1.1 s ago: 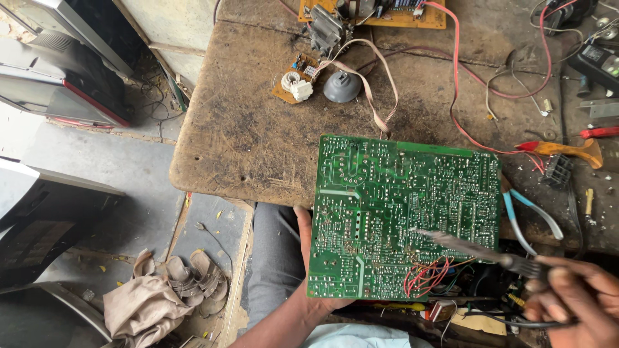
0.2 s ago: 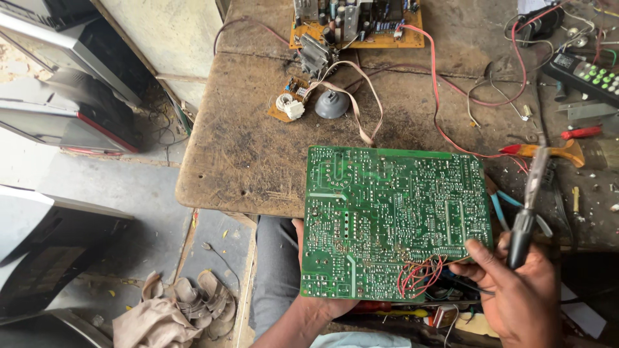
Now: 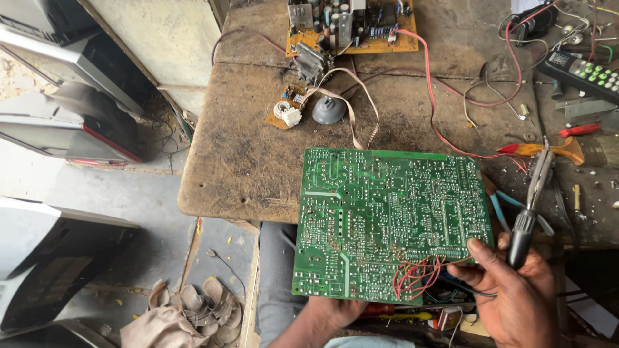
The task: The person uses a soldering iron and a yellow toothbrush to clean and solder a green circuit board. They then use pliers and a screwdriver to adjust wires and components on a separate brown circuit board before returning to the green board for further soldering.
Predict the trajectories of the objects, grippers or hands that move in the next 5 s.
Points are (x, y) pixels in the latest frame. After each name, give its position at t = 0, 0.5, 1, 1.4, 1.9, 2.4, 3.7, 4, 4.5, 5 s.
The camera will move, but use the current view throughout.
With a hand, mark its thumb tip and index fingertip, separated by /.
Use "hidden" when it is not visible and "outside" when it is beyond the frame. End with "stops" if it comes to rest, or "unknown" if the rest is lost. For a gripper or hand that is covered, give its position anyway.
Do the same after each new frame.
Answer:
soldering iron with black handle: (527, 217) (525, 220) (515, 227) (516, 232) (519, 230) (524, 229) (588, 253) (536, 257) (511, 252) (506, 246)
left hand: (335, 241)/(363, 236) (363, 248)/(377, 235) (367, 244)/(379, 237) (361, 245)/(375, 235) (386, 273)/(385, 243) (369, 241)/(384, 233) (382, 267)/(384, 241) (388, 274)/(385, 241) stops
right hand: (482, 246)/(497, 245) (482, 251)/(495, 245) (474, 258)/(488, 252) (471, 263)/(487, 255) (476, 261)/(493, 255) (478, 261)/(494, 252) (576, 264)/(568, 258) (567, 267)/(563, 255) (556, 260)/(547, 242) (548, 255)/(539, 236)

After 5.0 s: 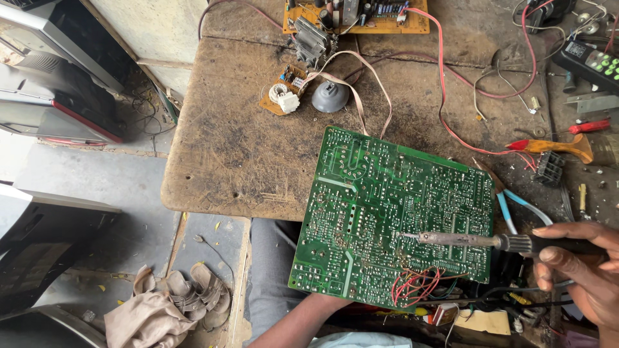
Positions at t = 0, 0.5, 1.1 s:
soldering iron with black handle: (509, 243) (502, 225) (500, 224)
left hand: (385, 270)/(385, 237) (382, 267)/(382, 235) (352, 242)/(365, 227)
right hand: (552, 253)/(543, 233) (540, 234)/(527, 213) (535, 228)/(522, 210)

